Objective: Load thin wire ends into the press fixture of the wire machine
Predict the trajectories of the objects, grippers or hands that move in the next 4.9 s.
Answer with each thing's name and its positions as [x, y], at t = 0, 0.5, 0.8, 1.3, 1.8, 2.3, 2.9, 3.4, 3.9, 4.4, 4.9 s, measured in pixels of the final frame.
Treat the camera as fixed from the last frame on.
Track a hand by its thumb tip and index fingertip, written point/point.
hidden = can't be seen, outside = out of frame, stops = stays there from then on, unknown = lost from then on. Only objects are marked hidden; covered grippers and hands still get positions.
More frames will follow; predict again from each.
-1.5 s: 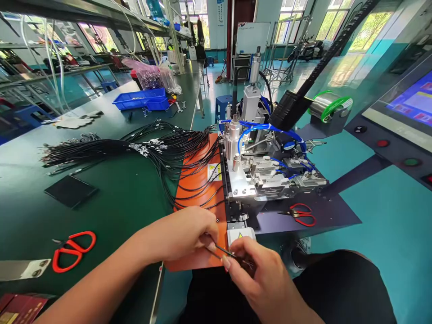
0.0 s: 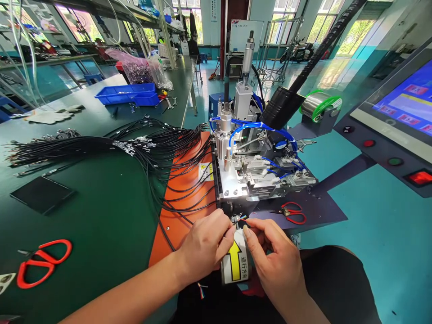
black cable with colored wire ends: [237, 223] [238, 225] [239, 228] [242, 232] [240, 227] [239, 227] [237, 226] [236, 225] [235, 224] [238, 226] [240, 225]
left hand: [232, 232]/[229, 238] [233, 233]/[231, 239] [232, 235]/[234, 237] [234, 238]/[240, 240] [234, 236]/[235, 236] [234, 237]/[235, 237] [232, 234]/[231, 238] [233, 235]/[233, 237] [233, 234]/[228, 241] [235, 236]/[233, 240] [235, 235]/[234, 238]
right hand: [250, 232]/[246, 225] [248, 230]/[245, 229] [254, 222]/[249, 222] [251, 220]/[259, 233] [252, 228]/[247, 231] [245, 228]/[236, 223] [242, 226]/[235, 224] [242, 225]/[236, 225] [238, 226]/[233, 222] [250, 220]/[246, 224] [245, 217]/[245, 228]

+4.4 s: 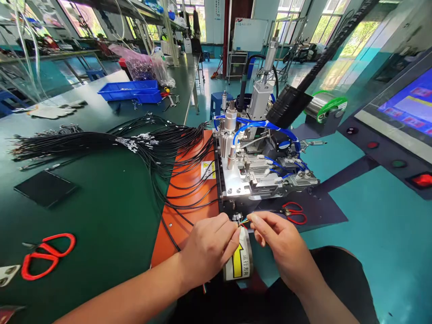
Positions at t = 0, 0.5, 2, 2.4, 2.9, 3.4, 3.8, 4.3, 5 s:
black cable with colored wire ends: [240, 224] [241, 223] [238, 216] stops
left hand: [237, 234]/[235, 238] [237, 232]/[236, 235] [226, 225]/[235, 219] [225, 224]/[235, 220] [226, 224]/[235, 220] [228, 223]/[235, 220] stops
right hand: [253, 219]/[248, 222] [248, 215]/[247, 226] [243, 210]/[242, 218] [244, 210]/[242, 218] [244, 209]/[243, 220] [244, 210]/[242, 219] [241, 218]/[245, 233] [245, 216]/[245, 223] [245, 211]/[244, 218]

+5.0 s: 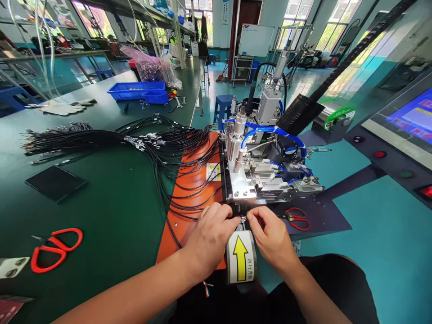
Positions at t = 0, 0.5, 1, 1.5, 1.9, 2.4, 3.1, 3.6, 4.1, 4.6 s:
black cable with colored wire ends: [207, 287] [207, 287] [207, 287] [237, 246] [252, 227] [247, 225] stops
left hand: [234, 226]/[241, 223] [220, 241]/[230, 233] [210, 226]/[229, 210] [235, 248]/[232, 256] [243, 233]/[248, 231] [241, 233]/[242, 235] stops
right hand: [250, 214]/[249, 221] [246, 212]/[248, 222] outside/[218, 309] [228, 252]/[233, 278] [264, 239]/[261, 229] [262, 239]/[257, 225] [256, 234]/[253, 230] [259, 236]/[259, 222] [256, 239]/[254, 227] [253, 235]/[251, 233]

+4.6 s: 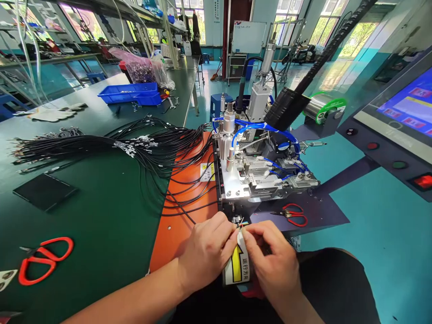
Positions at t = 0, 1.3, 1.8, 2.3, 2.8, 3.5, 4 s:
left hand: [235, 233]/[233, 237] [228, 226]/[238, 222] stops
right hand: [247, 235]/[246, 233] [243, 212]/[241, 220] [243, 212]/[242, 220] [243, 212]/[243, 221] [242, 220]/[241, 231] [245, 216]/[246, 225] [245, 213]/[244, 219]

